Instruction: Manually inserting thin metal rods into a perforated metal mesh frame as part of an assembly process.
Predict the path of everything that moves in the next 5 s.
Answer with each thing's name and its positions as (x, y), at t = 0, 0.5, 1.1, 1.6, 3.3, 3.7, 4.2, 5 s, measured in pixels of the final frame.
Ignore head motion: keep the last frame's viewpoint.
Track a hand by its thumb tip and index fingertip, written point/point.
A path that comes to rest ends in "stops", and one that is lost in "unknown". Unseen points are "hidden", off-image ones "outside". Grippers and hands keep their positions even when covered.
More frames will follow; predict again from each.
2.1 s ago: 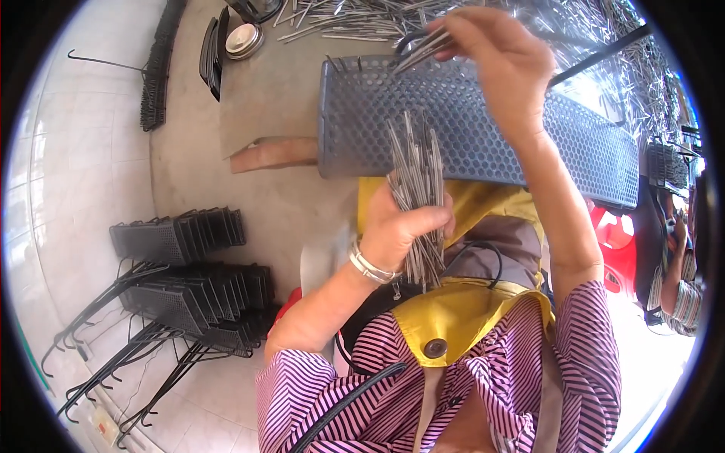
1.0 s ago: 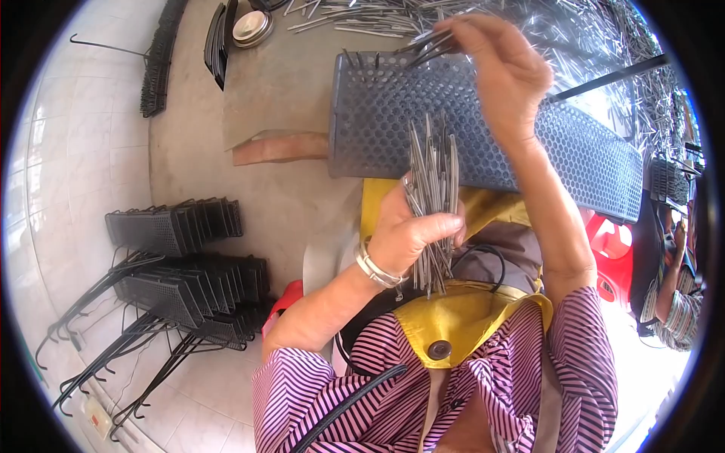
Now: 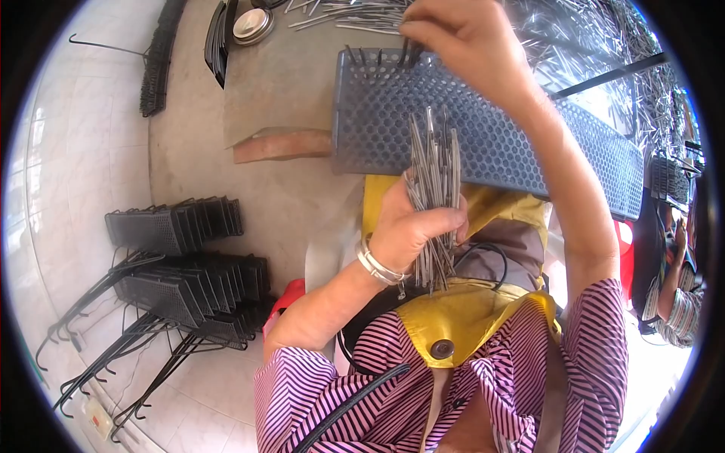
large bundle of thin metal rods: (436, 197) (433, 195) (430, 195) (429, 195) (430, 195) (429, 193) (421, 191) (411, 207)
small bunch of thin metal rods: (412, 45) (412, 46) (405, 47) (443, 29) (419, 59) (417, 55) hidden hidden
left hand: (462, 222)/(456, 171) (459, 220)/(455, 170) (457, 220)/(454, 169) (456, 217)/(454, 168) (458, 219)/(455, 169) (457, 216)/(452, 169) (452, 212)/(447, 171) (442, 227)/(431, 184)
right hand: (415, 25)/(417, 25) (412, 22)/(410, 17) (398, 25)/(413, 26) outside (424, 46)/(423, 31) (425, 35)/(424, 21) (448, 114)/(441, 102) (461, 111)/(452, 105)

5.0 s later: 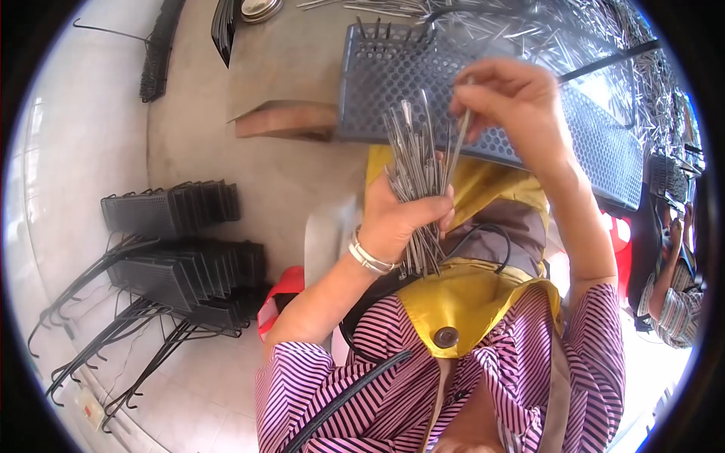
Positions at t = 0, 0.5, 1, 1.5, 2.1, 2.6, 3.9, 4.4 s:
large bundle of thin metal rods: (417, 181) (400, 175) (383, 172) (383, 171) (392, 172) (385, 175) (398, 180) (397, 178)
single thin metal rod: (459, 136) (384, 26) hidden hidden hidden hidden hidden hidden
left hand: (449, 201)/(437, 160) (436, 197)/(421, 154) (418, 185)/(403, 141) (413, 176)/(398, 135) (424, 186)/(408, 143) (424, 193)/(410, 149) (431, 196)/(419, 154) (429, 196)/(418, 150)
right hand: (469, 85)/(460, 81) outside (442, 126)/(438, 114) (448, 213)/(444, 200) (447, 11)/(460, 1) outside outside (377, 38)/(391, 28)

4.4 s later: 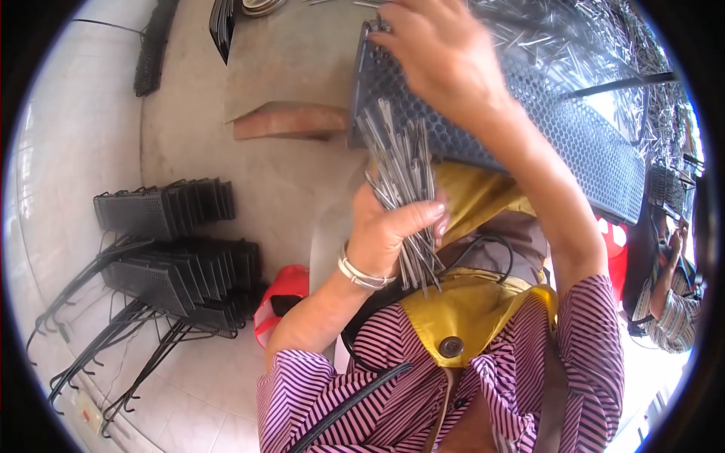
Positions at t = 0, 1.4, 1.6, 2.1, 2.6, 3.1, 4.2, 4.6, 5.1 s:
large bundle of thin metal rods: (406, 190) (422, 202) (417, 201) (417, 202) (415, 200) stops
small bunch of thin metal rods: hidden (487, 86) (484, 86) (486, 49) (492, 46) (492, 45) (464, 44) (468, 47) hidden
left hand: (439, 211)/(427, 161) (454, 221)/(443, 173) (451, 218)/(440, 170) (450, 222)/(438, 176) (447, 222)/(435, 172) (444, 225)/(432, 173) (444, 219)/(428, 175) (445, 221)/(434, 173) (449, 219)/(435, 170)
right hand: (392, 41)/(408, 32) (515, 66)/(507, 63) (513, 64)/(509, 57) (515, 42)/(518, 34) (517, 40)/(519, 30) (518, 43)/(513, 31) (471, 30)/(487, 33) (486, 33)/(500, 43) (496, 95)/(499, 76)

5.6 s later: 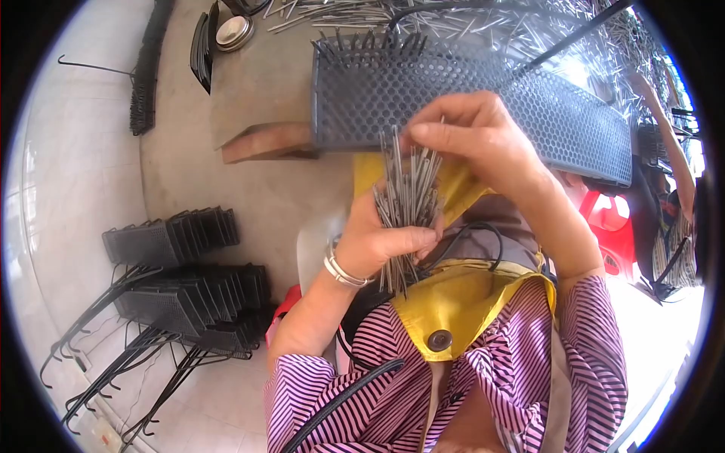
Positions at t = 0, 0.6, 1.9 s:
large bundle of thin metal rods: (406, 211) (394, 197) (388, 195)
small bunch of thin metal rods: (424, 153) (405, 47) (348, 35)
left hand: (434, 235)/(430, 190) (424, 210)/(415, 166) (418, 210)/(410, 163)
right hand: (421, 131)/(414, 139) (428, 15)/(422, 24) (351, 19)/(361, 13)

